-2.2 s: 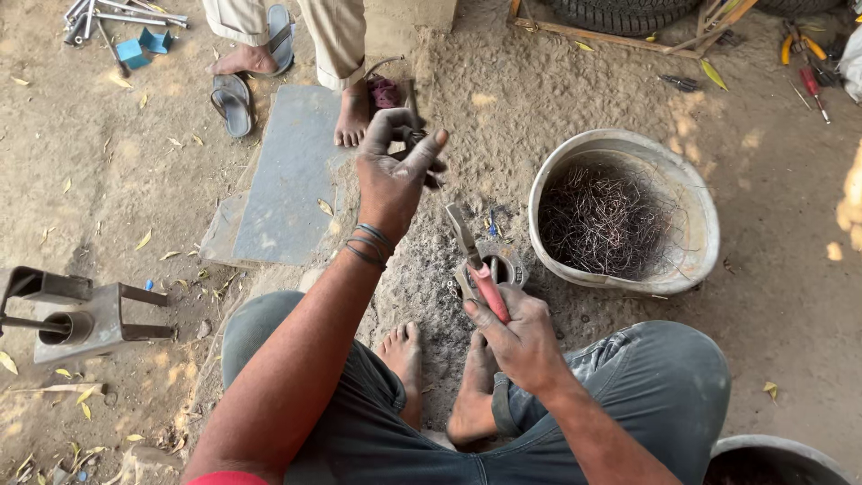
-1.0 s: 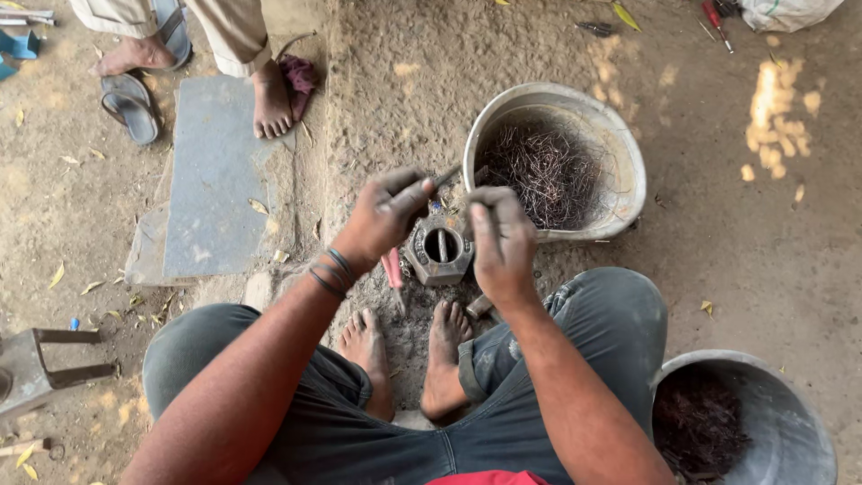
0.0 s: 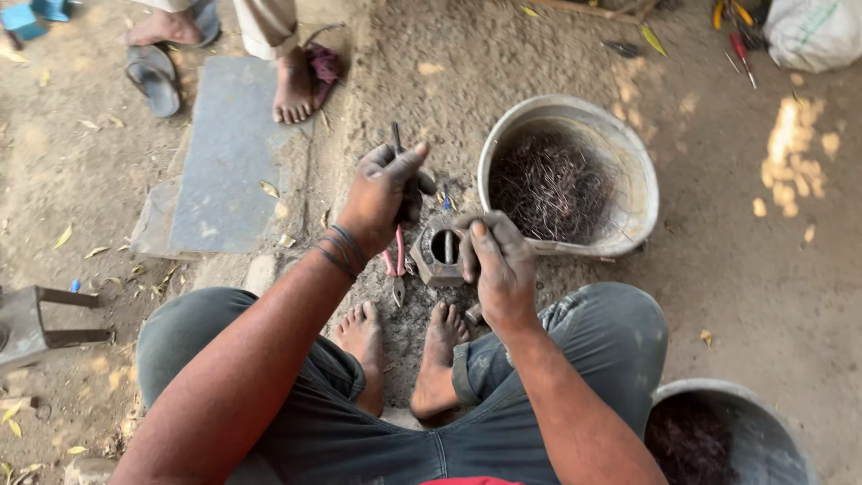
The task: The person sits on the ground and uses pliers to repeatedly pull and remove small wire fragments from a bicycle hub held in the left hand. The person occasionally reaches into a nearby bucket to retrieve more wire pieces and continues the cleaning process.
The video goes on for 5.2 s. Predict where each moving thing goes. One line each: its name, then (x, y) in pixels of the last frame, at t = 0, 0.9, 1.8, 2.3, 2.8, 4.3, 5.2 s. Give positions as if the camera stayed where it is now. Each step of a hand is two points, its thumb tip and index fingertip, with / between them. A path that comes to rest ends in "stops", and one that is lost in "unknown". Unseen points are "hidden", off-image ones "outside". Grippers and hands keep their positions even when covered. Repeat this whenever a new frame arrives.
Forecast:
dark metal rotor with shaft: (403, 172) (440, 177) (410, 136) (433, 183) (451, 206) (437, 170) (444, 166)
thin copper wire strand: hidden (522, 208) (558, 200) (510, 240) (468, 275) (550, 255) (512, 270)
left hand: (418, 149)/(414, 171) (469, 180)/(454, 181) (438, 154)/(420, 129) (442, 187)/(443, 196) (456, 206)/(446, 206) (427, 143)/(451, 173) (476, 177)/(447, 162)
right hand: (475, 226)/(455, 227) (623, 186)/(604, 177) (642, 187)/(630, 189) (619, 186)/(610, 187) (468, 218)/(460, 210) (585, 195)/(570, 185) (486, 222)/(485, 216)

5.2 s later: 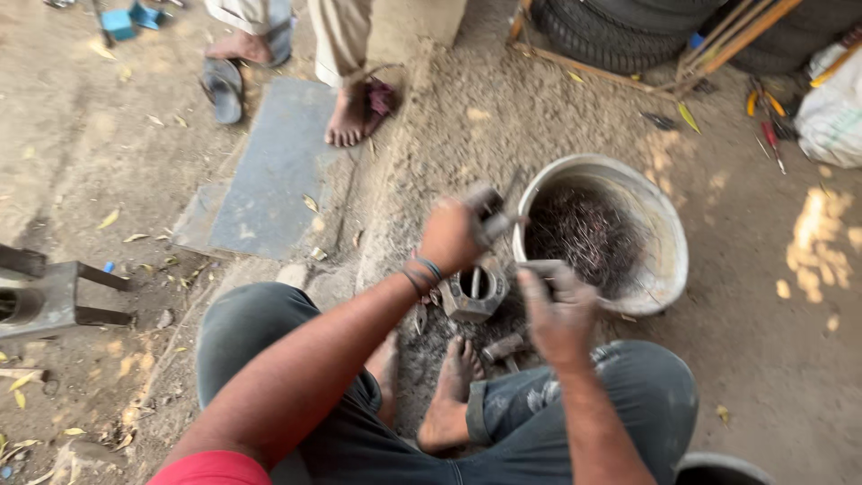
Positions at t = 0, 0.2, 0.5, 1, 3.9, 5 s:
dark metal rotor with shaft: (492, 210) (489, 227) (480, 203) (437, 167) (476, 130) (483, 198)
red-handled pliers: (420, 307) (420, 307) (420, 307) (420, 307) (535, 204) (533, 264)
thin copper wire strand: (544, 316) (533, 318) (547, 320) (552, 256) hidden hidden
left hand: (520, 225)/(493, 207) (508, 233)/(498, 238) (472, 176)/(494, 209) (413, 139)/(439, 165) (473, 129)/(488, 113) (473, 195)/(505, 187)
right hand: (526, 267)/(525, 261) (558, 260)/(556, 260) (565, 258)/(561, 258) (571, 264)/(566, 264) (521, 237)/(516, 227) (519, 277)/(525, 264)

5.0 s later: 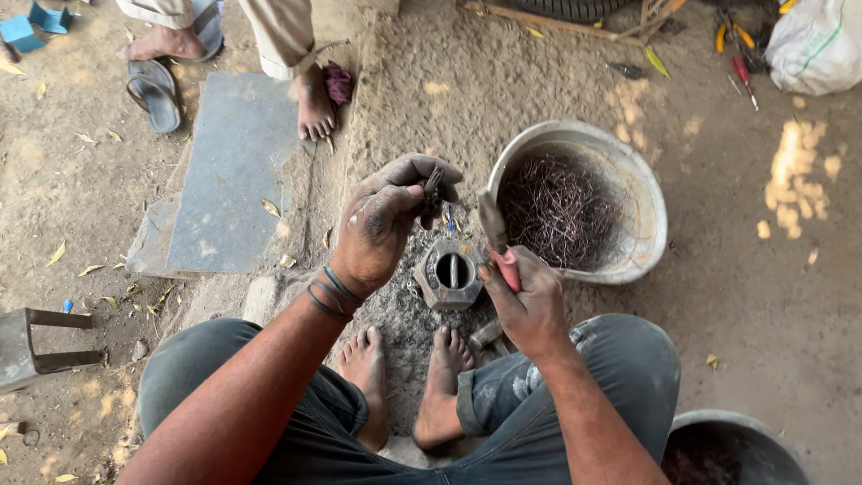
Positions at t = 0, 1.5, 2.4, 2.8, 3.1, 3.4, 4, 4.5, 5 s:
dark metal rotor with shaft: (430, 191) (449, 183) (429, 165) (449, 181) (456, 193) (448, 190) (397, 161) (417, 176) (402, 175)
red-handled pliers: (500, 248) (497, 247) (508, 251) (497, 243) (494, 243) (490, 245) (469, 260) (507, 236) (495, 235)
left hand: (416, 190)/(453, 174) (441, 189)/(452, 171) (423, 164)/(439, 151) (444, 183)/(454, 173) (454, 191)/(462, 180) (440, 176)/(448, 170) (402, 142)/(406, 148) (417, 158)/(435, 145) (409, 138)/(404, 156)
right hand: (484, 267)/(490, 251) (485, 268)/(498, 257) (494, 274)/(500, 259) (486, 265)/(498, 257) (481, 266)/(496, 258) (477, 266)/(488, 263) (461, 279)/(475, 272) (499, 259)/(510, 266) (488, 255)/(506, 261)

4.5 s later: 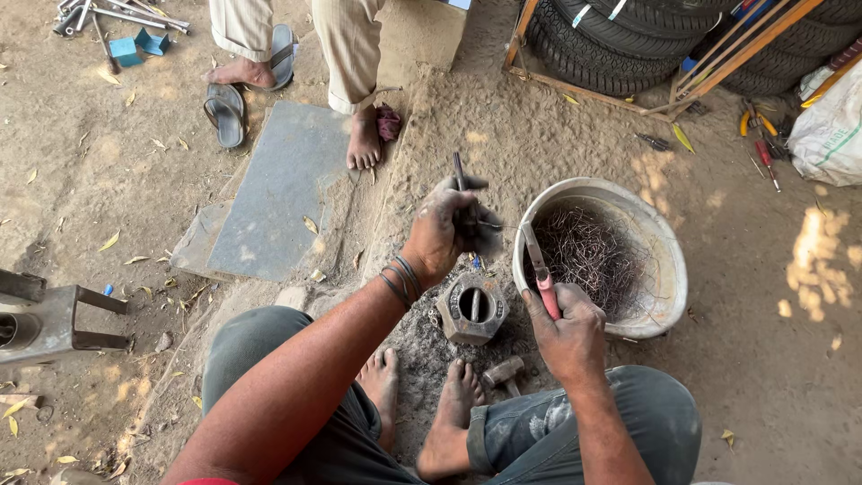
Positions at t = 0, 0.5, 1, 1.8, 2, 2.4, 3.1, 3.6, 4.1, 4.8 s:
dark metal rotor with shaft: (466, 209) (453, 206) (454, 208) (439, 194) (439, 191) (471, 195) (496, 234) (493, 221) (479, 211) (487, 240)
red-handled pliers: (540, 273) (530, 271) (526, 284) (481, 304) (485, 302) (544, 275) (537, 283) (536, 289) (562, 273) (594, 280)
left hand: (470, 193)/(486, 185) (465, 175)/(457, 190) (458, 171)/(459, 188) (437, 164)/(443, 178) (433, 158)/(450, 176) (488, 220)/(502, 173) (505, 259)/(518, 219) (509, 247)/(512, 207) (474, 209)/(496, 187) (507, 264)/(485, 248)
right hand: (529, 294)/(539, 303) (520, 289)/(536, 297) (519, 292)/(535, 295) (474, 328)/(486, 311) (479, 318)/(492, 307) (529, 298)/(543, 292) (522, 305)/(539, 291) (520, 310)/(531, 305) (540, 294)/(545, 281) (570, 288)/(572, 275)

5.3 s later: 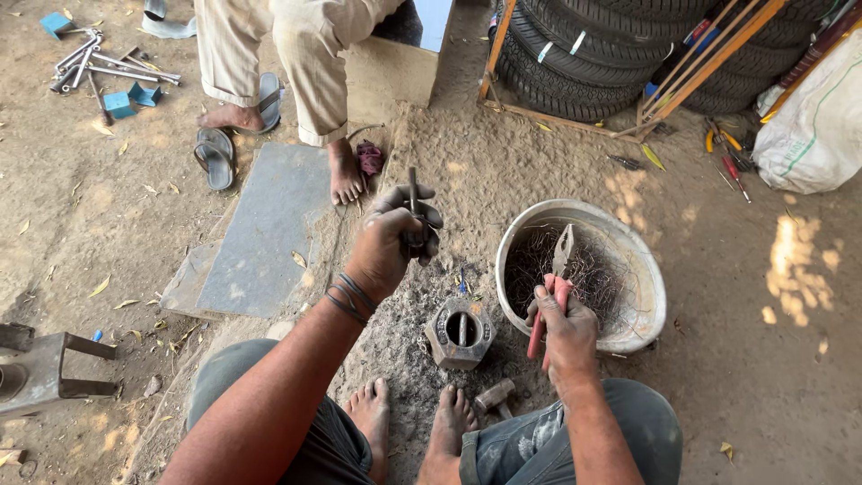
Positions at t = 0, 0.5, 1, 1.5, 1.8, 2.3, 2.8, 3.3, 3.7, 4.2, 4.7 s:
dark metal rotor with shaft: (415, 225) (417, 221) (458, 268) (433, 237) (457, 267) (484, 305) (487, 313) (457, 256) (474, 276) (494, 314) (476, 278)
red-handled pliers: (556, 280) (459, 364) (447, 381) stops
thin copper wire strand: hidden hidden hidden (503, 290) (524, 283) (510, 292) (497, 301) (485, 309) (518, 288) hidden hidden
left hand: (410, 221)/(426, 194) (430, 226)/(430, 210) (465, 288)/(475, 273) (463, 249)/(444, 235) (450, 275)/(470, 261) (493, 322)/(504, 311) (488, 333)/(497, 319) (458, 250)/(460, 242) (491, 276)/(489, 275) (497, 343)/(485, 322) (502, 294)/(479, 267)
right hand: (537, 291)/(535, 287) (461, 362)/(470, 358) (485, 310)/(476, 307) (521, 301)/(513, 300) (560, 285)/(556, 285) (586, 282)/(570, 296) (509, 319)/(506, 311) (497, 314)/(493, 305) (546, 290)/(547, 282) (584, 284)/(572, 289) (504, 302)/(498, 302)

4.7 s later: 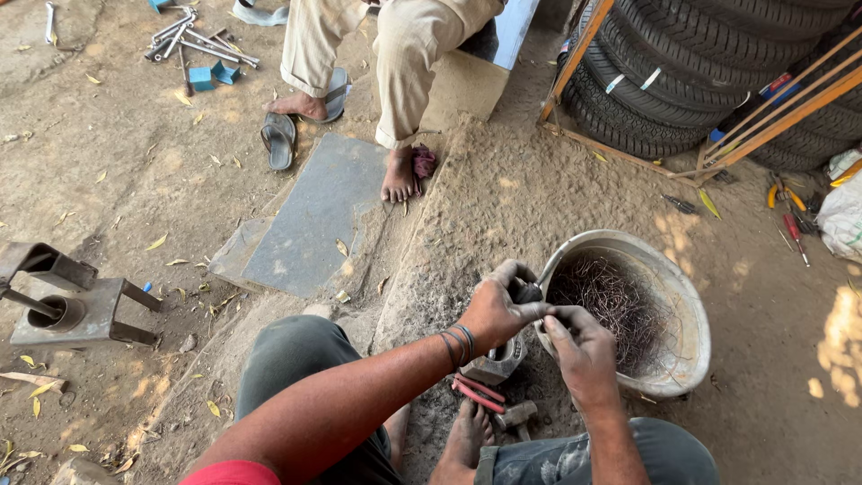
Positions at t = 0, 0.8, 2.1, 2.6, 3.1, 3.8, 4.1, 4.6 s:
dark metal rotor with shaft: (527, 292) (524, 278) (503, 256) (517, 268) (520, 278) (552, 318) (561, 326) (534, 277)
thin copper wire strand: hidden (554, 306) hidden (512, 309) hidden hidden hidden hidden
left hand: (551, 313)/(530, 283) (523, 277)/(539, 277) (498, 234)/(514, 246) (512, 257)/(529, 254) (532, 289)/(542, 263) (556, 346)/(552, 332) (566, 345)/(561, 331) (543, 262)/(541, 264)
right hand: (550, 321)/(544, 320) (573, 316)/(573, 318) (664, 328)/(659, 341) (538, 330)/(534, 331) (539, 342)/(531, 323) (617, 324)/(605, 323) (625, 308)/(619, 298) (590, 289)/(581, 275)

